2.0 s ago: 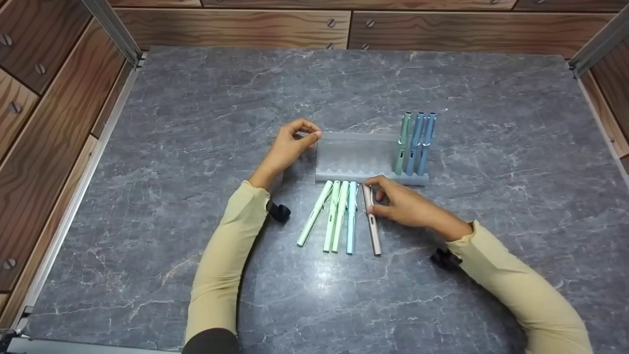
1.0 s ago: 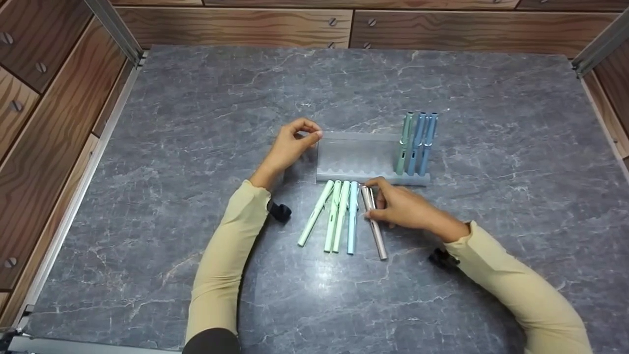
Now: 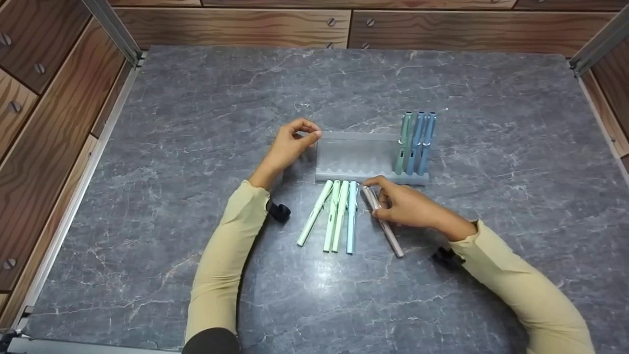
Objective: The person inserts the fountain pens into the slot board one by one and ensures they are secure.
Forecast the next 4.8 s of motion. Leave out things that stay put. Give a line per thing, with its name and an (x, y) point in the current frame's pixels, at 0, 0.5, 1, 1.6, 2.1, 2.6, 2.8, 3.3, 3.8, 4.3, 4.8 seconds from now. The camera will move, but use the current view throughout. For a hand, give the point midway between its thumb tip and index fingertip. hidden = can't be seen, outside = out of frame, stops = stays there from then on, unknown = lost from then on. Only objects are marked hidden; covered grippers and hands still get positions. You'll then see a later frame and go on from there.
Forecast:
taupe fountain pen: (382, 221) (382, 217) (383, 203) (390, 180) (392, 165) (393, 158) (393, 154) (394, 148) (397, 145) (394, 148) (393, 147)
right hand: (376, 204) (378, 198) (383, 184) (394, 161) (400, 148) (400, 140) (401, 138) (403, 134) (406, 132) (402, 138) (401, 138)

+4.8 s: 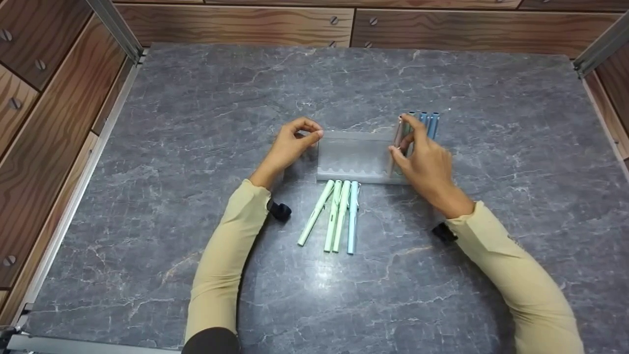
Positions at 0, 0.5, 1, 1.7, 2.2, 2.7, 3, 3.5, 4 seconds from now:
right hand: (403, 138) (402, 137) (402, 136) (403, 134) (404, 141) (389, 160) (381, 174) (370, 190) (366, 198)

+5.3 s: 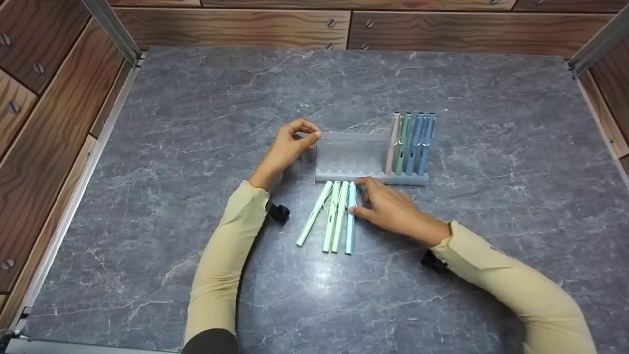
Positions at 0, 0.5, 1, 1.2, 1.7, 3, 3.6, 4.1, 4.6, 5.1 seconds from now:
light blue fountain pen: (350, 218) (352, 222) (358, 224) (359, 224) (361, 222) (368, 207) (368, 207) (369, 206) (372, 201) (381, 177)
right hand: (360, 200) (357, 202) (357, 204) (357, 204) (359, 202) (365, 199) (361, 197) (361, 195) (363, 187) (379, 163)

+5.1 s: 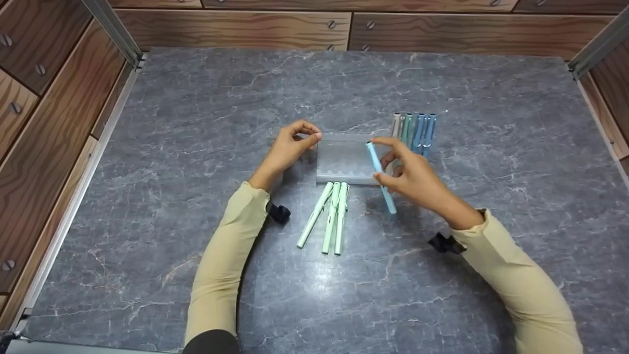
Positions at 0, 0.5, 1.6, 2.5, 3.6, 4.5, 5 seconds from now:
light blue fountain pen: (381, 178) (389, 151) (386, 144) (383, 149) stops
right hand: (379, 164) (396, 139) (398, 135) (392, 142) (392, 136) (385, 147) (368, 172)

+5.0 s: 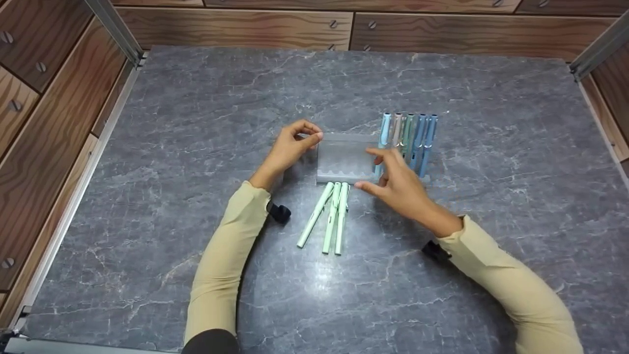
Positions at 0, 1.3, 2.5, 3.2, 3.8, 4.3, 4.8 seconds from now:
right hand: (368, 172) (351, 201) (350, 202) (350, 203) (348, 202) stops

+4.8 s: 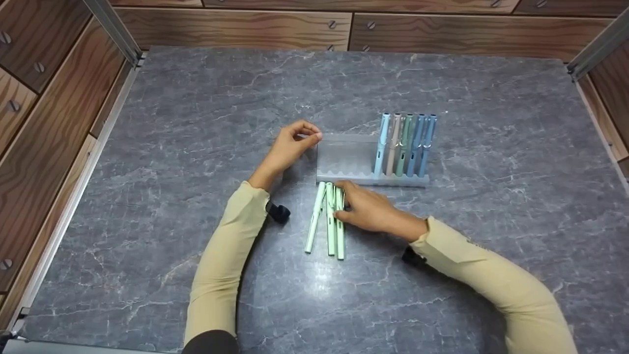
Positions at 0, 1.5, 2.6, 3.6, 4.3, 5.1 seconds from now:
mint green fountain pen: (340, 223) (353, 197) (369, 167) (376, 153) (376, 142) (373, 141)
right hand: (343, 201) (357, 176) (375, 148) (385, 135) (384, 126) (380, 128)

